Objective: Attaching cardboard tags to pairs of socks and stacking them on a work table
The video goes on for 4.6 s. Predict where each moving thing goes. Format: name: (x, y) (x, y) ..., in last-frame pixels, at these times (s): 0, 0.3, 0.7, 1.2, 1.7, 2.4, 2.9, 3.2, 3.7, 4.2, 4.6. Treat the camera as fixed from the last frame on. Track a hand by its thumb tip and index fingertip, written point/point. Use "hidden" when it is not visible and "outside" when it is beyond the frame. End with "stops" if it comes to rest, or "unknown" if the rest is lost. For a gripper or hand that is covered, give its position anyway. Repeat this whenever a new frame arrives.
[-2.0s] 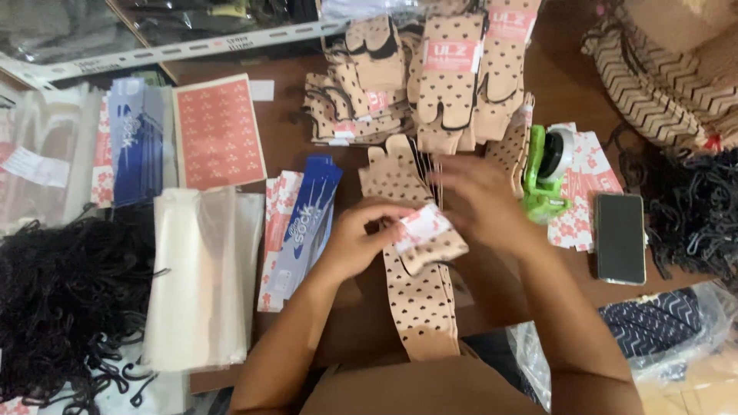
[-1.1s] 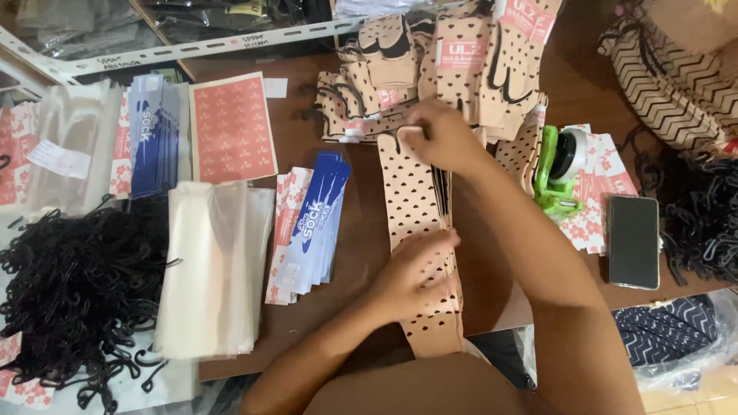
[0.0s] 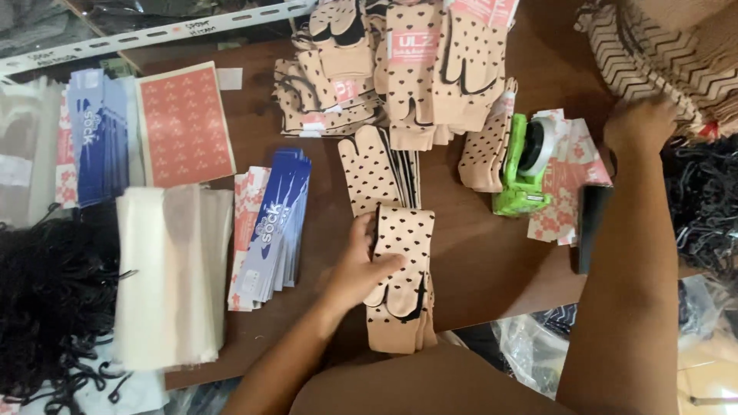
beige heart-print sock pair: (402, 265) (406, 268) (403, 264) (400, 262) (398, 264) (400, 266) (403, 277) (407, 279) (407, 284) (405, 278) (399, 278)
black plastic hanger hook: hidden hidden hidden hidden hidden hidden (369, 187) (364, 193) (361, 213) (394, 208) (403, 204)
left hand: (407, 263)/(379, 222) (410, 267)/(379, 211) (405, 265)/(403, 226) (401, 262)/(403, 225) (400, 263)/(397, 222) (400, 265)/(403, 227) (399, 279)/(405, 233) (404, 286)/(404, 233) (406, 291)/(408, 238) (405, 289)/(400, 234) (401, 289)/(385, 239)
right hand: (611, 118)/(640, 108) (601, 83)/(581, 88) (579, 159)/(558, 152) (447, 380)/(421, 355) (624, 172)/(616, 170) (574, 99)/(576, 94) (381, 200)/(367, 193) (388, 199)/(364, 203) (365, 201)/(349, 206) (417, 200)/(396, 208) (413, 196)/(402, 208)

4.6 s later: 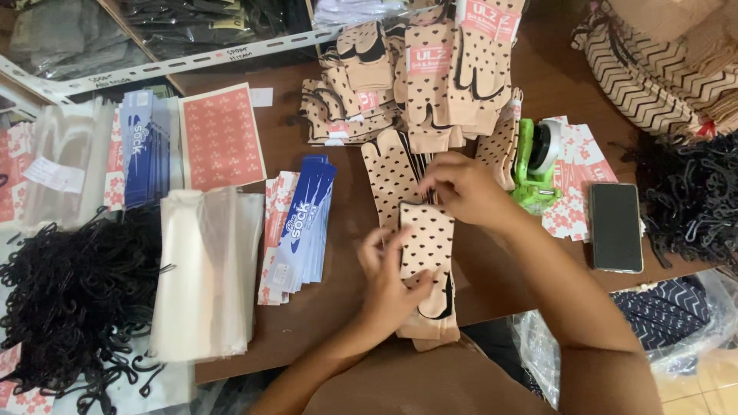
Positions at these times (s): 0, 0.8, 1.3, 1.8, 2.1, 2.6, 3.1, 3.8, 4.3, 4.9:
beige heart-print sock pair: (426, 263) (408, 257) (416, 251) (411, 255) (411, 255) (411, 255) (411, 258) (390, 195) (387, 200) (386, 200)
black plastic hanger hook: (424, 201) (418, 188) (418, 188) (418, 188) (418, 188) (418, 188) (418, 188) (420, 256) stops
pink floral ULZ cardboard tag: hidden hidden hidden hidden (585, 175) (565, 145) (414, 228) (434, 206) (402, 226) (403, 216)
left hand: (427, 275)/(411, 227) (397, 265)/(373, 212) (429, 253)/(411, 198) (387, 255)/(380, 223) (389, 306)/(391, 286) (385, 293)/(392, 291) (398, 229)/(389, 194) (394, 239)/(399, 235) (394, 230)/(392, 223) (391, 223)/(397, 204)
right hand: (435, 188)/(426, 199) (552, 209)/(548, 199) (567, 207)/(573, 198) (568, 201)/(571, 198) (569, 197)/(570, 194) (557, 174)/(567, 173) (431, 225)/(429, 197) (433, 216)/(428, 203) (405, 240)/(412, 224) (561, 202)/(566, 205)

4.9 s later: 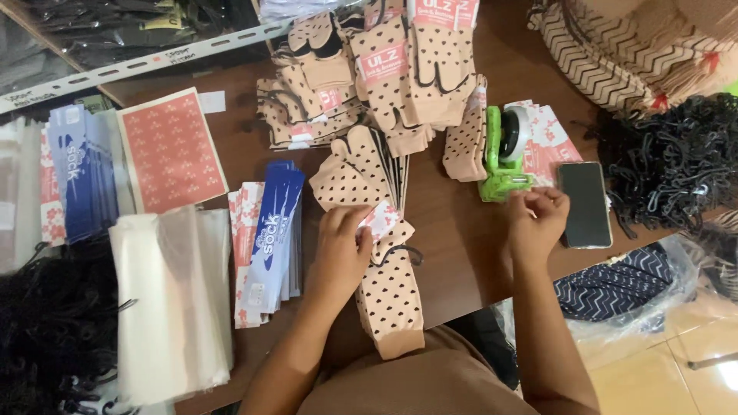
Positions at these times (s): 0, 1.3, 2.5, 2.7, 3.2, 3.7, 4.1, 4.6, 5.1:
beige heart-print sock pair: (360, 205) (449, 42) (433, 90) stops
beige heart-print sock pair: hidden (363, 235) (382, 248) (384, 277) (381, 283) (393, 289) (391, 286) (392, 279) (391, 278)
black plastic hanger hook: hidden hidden hidden hidden hidden (329, 239) (376, 226) (382, 210) (382, 210)
pink floral ULZ cardboard tag: (379, 219) (449, 12) (415, 69) stops
left hand: (368, 228)/(372, 208) (408, 261)/(361, 204) (344, 209)/(388, 213) (359, 231)/(390, 233) (384, 263)/(380, 246) (393, 289)/(364, 249) (390, 293)/(381, 247) (433, 288)/(404, 227) (428, 288)/(401, 228)
right hand: (533, 186)/(539, 189) (458, 54)/(458, 44) (397, 183)/(390, 169) (434, 323)/(422, 307) (610, 107)/(612, 110) (338, 232)/(331, 223) (398, 219)/(383, 228) (534, 188)/(542, 180) (537, 186)/(541, 178)

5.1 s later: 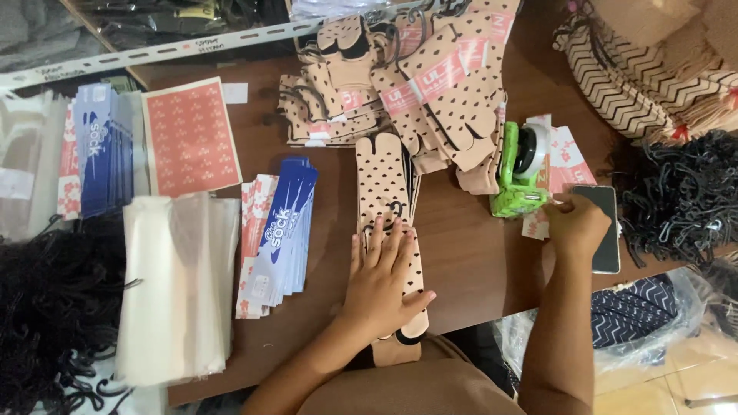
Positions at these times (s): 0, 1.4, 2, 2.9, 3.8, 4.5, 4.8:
beige heart-print sock pair: (398, 282) (395, 286) (419, 256) (382, 220) (381, 220) (380, 217) (416, 246)
black plastic hanger hook: (393, 212) (393, 212) (404, 238) (420, 278) (424, 273) (419, 269) (440, 298)
pink floral ULZ cardboard tag: (565, 182) (383, 252) (391, 249) (402, 244) (401, 238) (393, 235) (412, 234)
left hand: (434, 296)/(413, 233) (409, 309)/(406, 287) (388, 274)/(392, 255) (391, 245)/(396, 231) (390, 243)/(391, 225) (369, 252)/(385, 224) (410, 262)/(398, 233)
right hand: (549, 207)/(554, 200) (422, 250)/(415, 230) (438, 271)/(440, 253) (414, 256)/(423, 227) (494, 234)/(495, 224) (450, 233)/(452, 215) (415, 225)/(410, 184)

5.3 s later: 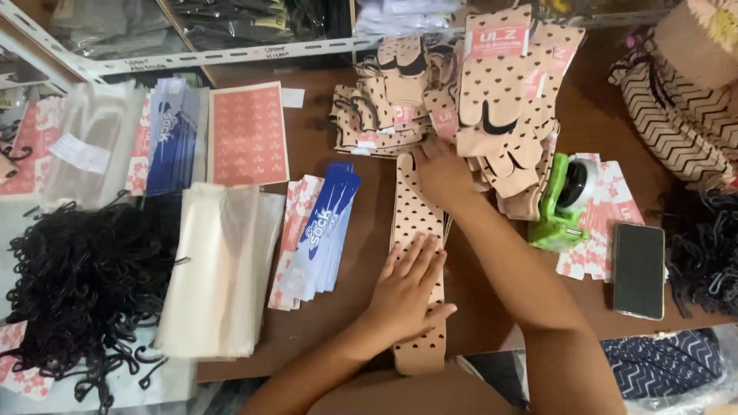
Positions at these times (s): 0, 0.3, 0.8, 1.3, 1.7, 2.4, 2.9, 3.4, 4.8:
beige heart-print sock pair: (419, 254) (422, 256) (423, 292) (415, 299) (416, 297) (414, 303) (416, 303) (432, 298) (431, 299)
black plastic hanger hook: hidden hidden hidden hidden hidden (378, 247) (415, 243) (435, 232) hidden
pink floral ULZ cardboard tag: hidden hidden hidden hidden hidden hidden hidden (602, 217) (443, 248)
left hand: (454, 306)/(443, 251) (429, 272)/(436, 247) (395, 244)/(424, 258) (412, 275)/(412, 258) (409, 279)/(412, 262) (377, 249)/(378, 241) (410, 303)/(416, 266) (422, 290)/(399, 234) (381, 262)/(343, 220)
right hand: (431, 162)/(412, 147) (442, 169)/(432, 152) (460, 337)/(449, 331) (679, 219)/(678, 216) (703, 174)/(708, 172) (401, 252)/(392, 238) (424, 238)/(412, 240) (579, 251)/(581, 252) (508, 268)/(501, 236)

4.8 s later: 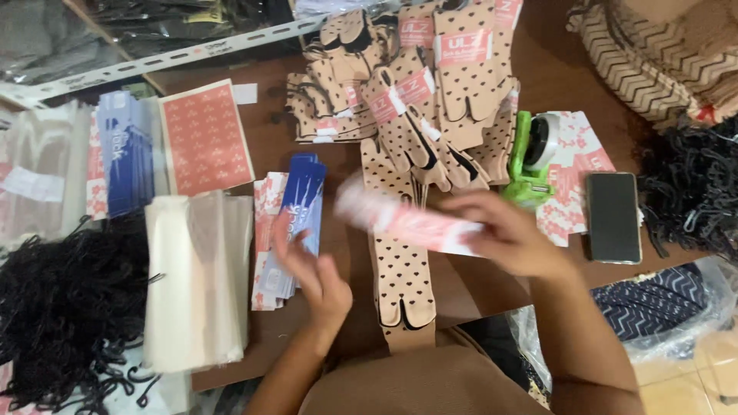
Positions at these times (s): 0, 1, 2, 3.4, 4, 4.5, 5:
beige heart-print sock pair: (404, 277) (391, 207) (390, 215) (464, 42) (464, 3) (456, 6) (456, 6)
pink floral ULZ cardboard tag: (413, 224) hidden (404, 237) (463, 9) hidden hidden hidden
left hand: (348, 248)/(306, 211) (384, 249)/(389, 243) (391, 246)/(396, 229) (430, 291)/(421, 244) (431, 289)/(423, 245) (431, 290)/(424, 244) (407, 247)/(421, 216)
right hand: (478, 234)/(467, 203) (437, 228)/(414, 223) (556, 172)/(560, 176) (417, 103)/(441, 68) outside (401, 131)/(377, 125) (375, 147)/(375, 136)

